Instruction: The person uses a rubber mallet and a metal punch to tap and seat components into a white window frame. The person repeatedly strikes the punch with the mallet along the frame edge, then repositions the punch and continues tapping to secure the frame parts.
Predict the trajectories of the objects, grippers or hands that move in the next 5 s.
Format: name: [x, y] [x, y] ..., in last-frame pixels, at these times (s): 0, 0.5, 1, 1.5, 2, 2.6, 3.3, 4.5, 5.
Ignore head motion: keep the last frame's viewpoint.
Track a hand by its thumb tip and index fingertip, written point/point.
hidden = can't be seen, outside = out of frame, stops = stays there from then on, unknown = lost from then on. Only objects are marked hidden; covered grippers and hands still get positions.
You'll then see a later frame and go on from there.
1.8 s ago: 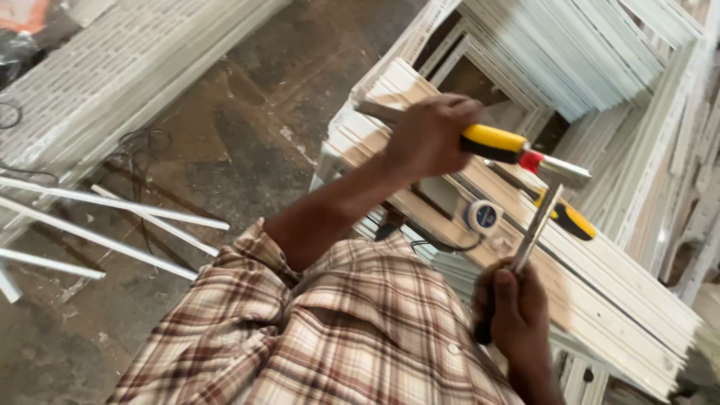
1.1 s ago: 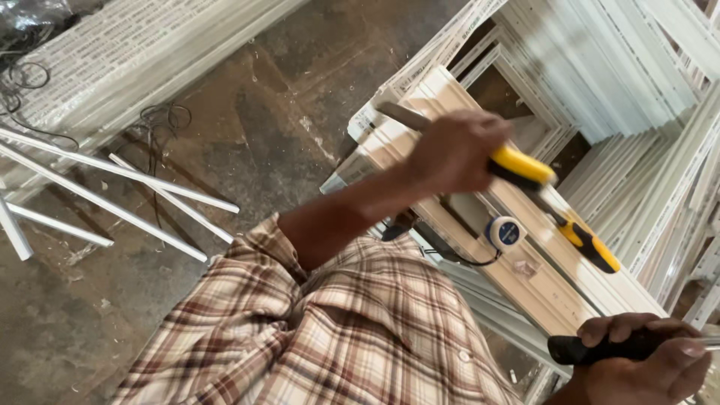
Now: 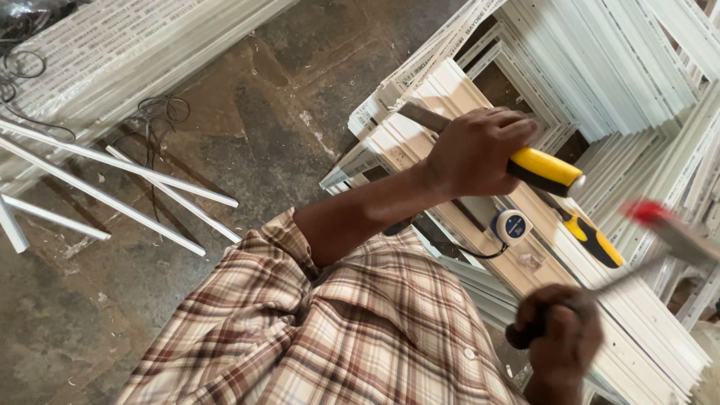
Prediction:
wide chisel with yellow and black handle: [492, 149] [484, 138] [441, 116] [372, 87] [370, 94] [462, 213] [460, 209] [472, 182] [476, 174]
red-tipped mallet with steel shaft and black grip: [613, 286] [632, 310] [597, 270] [606, 287] [598, 283] [601, 292] stops
left hand: [520, 162]/[528, 136] [517, 145]/[511, 138] [469, 124]/[469, 110] [393, 104]/[392, 98] [398, 97]/[384, 105] [491, 240]/[501, 220] [482, 244]/[504, 214] [509, 198]/[509, 174] [510, 196]/[509, 161]
right hand: [568, 304]/[550, 299] [612, 310]/[580, 312] [560, 287]/[542, 299] [586, 297]/[558, 305] [577, 294]/[551, 305] [590, 295]/[565, 306] [591, 302]/[569, 310] [584, 299]/[556, 308] [583, 301]/[555, 312]

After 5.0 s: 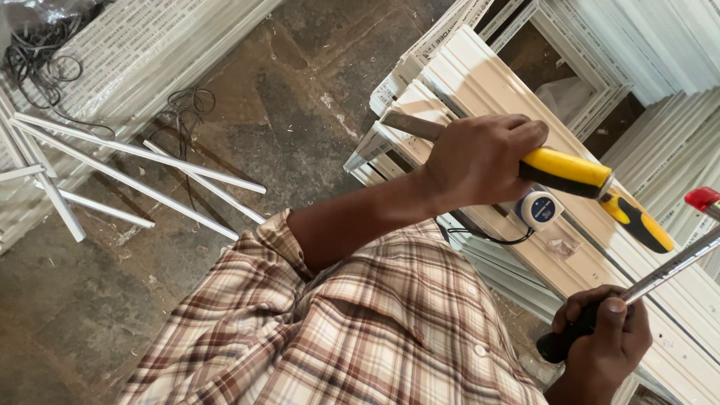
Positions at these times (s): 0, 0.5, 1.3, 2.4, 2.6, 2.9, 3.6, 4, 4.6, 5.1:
wide chisel with yellow and black handle: [497, 154] [493, 167] [482, 170] [460, 243] [478, 255] [479, 267] [547, 292] [554, 323] outside outside
red-tipped mallet with steel shaft and black grip: [646, 286] [654, 289] [655, 316] [486, 376] [448, 395] [431, 395] outside outside outside outside
left hand: [536, 178]/[535, 139] [538, 181]/[537, 156] [522, 193]/[525, 165] [487, 266]/[479, 246] [496, 280]/[491, 259] [488, 293]/[500, 271] [548, 312]/[555, 292] [572, 307]/[567, 300] outside outside
right hand: [619, 293]/[588, 303] [627, 298]/[592, 306] [606, 327]/[583, 315] [470, 376]/[468, 387] [439, 394]/outside [419, 387]/outside outside outside outside outside

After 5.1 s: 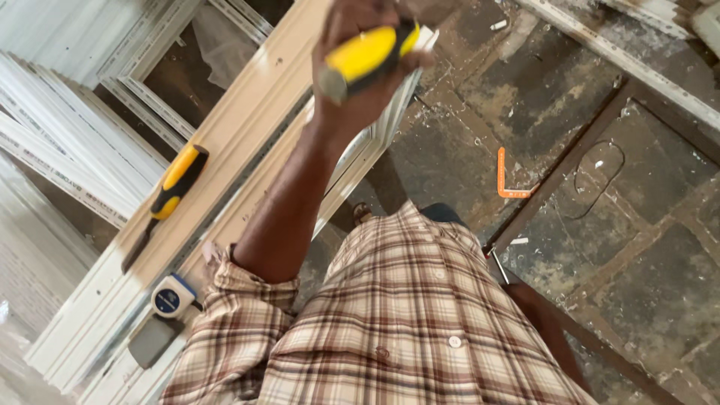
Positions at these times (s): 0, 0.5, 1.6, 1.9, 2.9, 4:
wide chisel with yellow and black handle: [385, 47] [364, 96] [362, 95] [364, 95] [381, 77] [388, 86]
red-tipped mallet with steel shaft and black grip: [502, 271] [506, 262] [511, 265] [515, 256] [592, 141] [378, 299]
left hand: [429, 61]/[393, 31] [395, 108]/[355, 89] [392, 108]/[352, 86] [392, 109]/[361, 82] [413, 91]/[401, 57] [417, 97]/[407, 71]
right hand: [486, 281]/[492, 298] [496, 265]/[502, 284] [494, 270]/[498, 281] [497, 258]/[504, 270] [591, 209]/[608, 166] [473, 321]/[471, 271]

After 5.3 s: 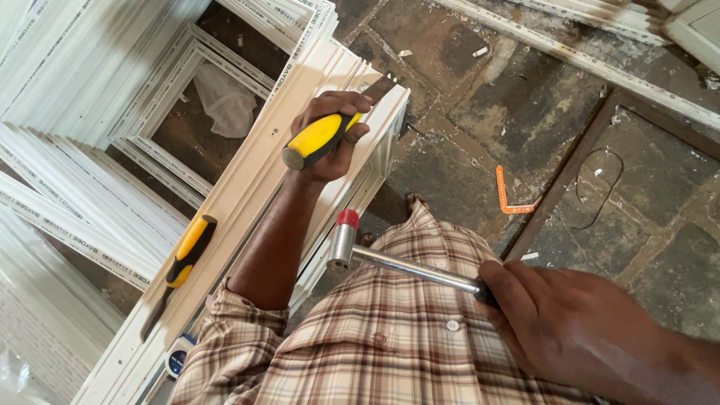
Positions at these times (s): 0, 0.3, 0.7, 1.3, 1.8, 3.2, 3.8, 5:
wide chisel with yellow and black handle: [343, 120] [348, 121] [353, 122] [352, 125] [365, 134] [356, 120] [345, 111] [350, 118]
red-tipped mallet with steel shaft and black grip: [422, 271] [420, 261] [371, 270] [312, 390] [403, 200] [403, 258] [519, 145] [526, 311]
left hand: [369, 124]/[351, 110] [377, 119]/[360, 105] [384, 127]/[371, 105] [381, 127]/[367, 113] [391, 129]/[380, 112] [380, 124]/[366, 109] [371, 111]/[353, 101] [372, 120]/[361, 113]
right hand: [489, 315]/[494, 273] [486, 306]/[492, 265] [447, 280]/[440, 251] [417, 354]/[422, 316] [450, 264]/[481, 248] [445, 296]/[467, 256] [520, 194]/[530, 192] [507, 298]/[514, 310]

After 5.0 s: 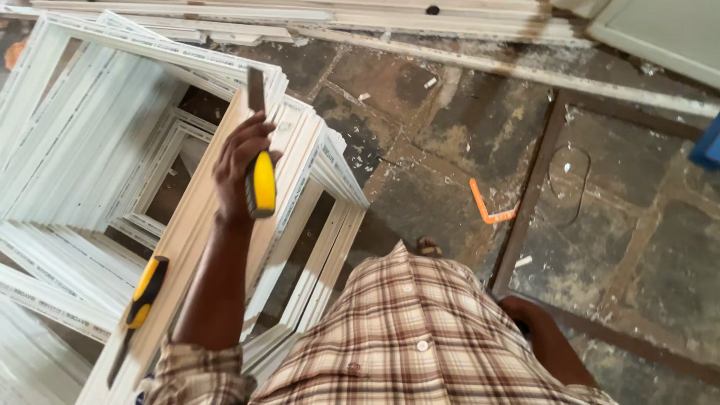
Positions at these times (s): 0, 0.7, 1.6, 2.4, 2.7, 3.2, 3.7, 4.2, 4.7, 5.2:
wide chisel with yellow and black handle: [260, 149] [415, 248] [358, 361] [350, 351] [342, 361] [332, 355] [328, 336] [328, 282] [415, 170] [322, 64]
red-tipped mallet with steel shaft and black grip: [504, 308] [531, 232] [505, 233] [473, 232] [458, 230] [434, 220] [462, 230] [467, 220] [469, 213] [451, 191]
left hand: [283, 147]/[267, 142] [421, 251]/[423, 231] [376, 353]/[361, 349] [360, 345]/[348, 340] [352, 358]/[345, 349] [339, 356]/[332, 348] [344, 332]/[331, 330] [343, 273]/[335, 269] [415, 186]/[416, 153] [338, 89]/[325, 45]
right hand: [484, 299]/[493, 310] [518, 241]/[528, 250] [497, 244]/[509, 252] [467, 246]/[476, 247] [453, 247]/[462, 242] [428, 234]/[439, 237] [454, 243]/[468, 243] [471, 238]/[485, 239] [442, 217]/[457, 223] [471, 281]/[479, 287]

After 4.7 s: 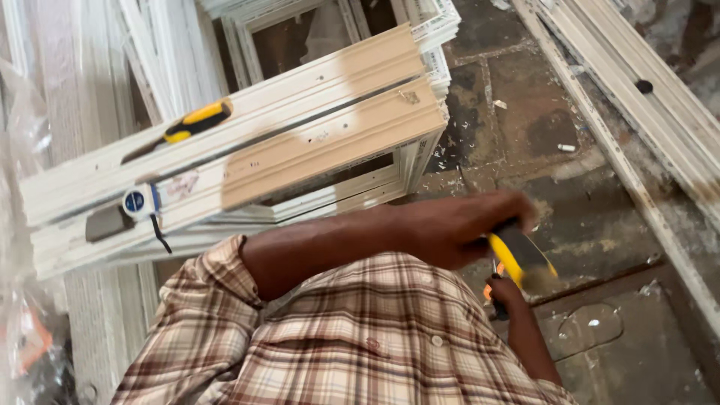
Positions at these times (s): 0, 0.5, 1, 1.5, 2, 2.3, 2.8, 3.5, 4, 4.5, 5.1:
wide chisel with yellow and black handle: [506, 242] [534, 76] [464, 26] [446, 21] [430, 17] [421, 14] [437, 18] [445, 39] [430, 46] [383, 70] [389, 88]
red-tipped mallet with steel shaft and black grip: [497, 287] [505, 262] [516, 225] [532, 173] [496, 172] [490, 178] [516, 188] [528, 220] [534, 224] [528, 204] [498, 197]
left hand: [491, 252]/[524, 230] [521, 112]/[556, 62] [481, 45]/[481, 35] unknown
right hand: [474, 268]/[479, 284] [443, 332]/[445, 342] [462, 322]/[457, 327] [508, 208]/[500, 216] [506, 195]/[501, 205] [502, 196]/[497, 209] [502, 216]/[491, 226] [513, 244]/[503, 250] [519, 249]/[508, 255] [514, 234]/[506, 241] [480, 225]/[480, 236]

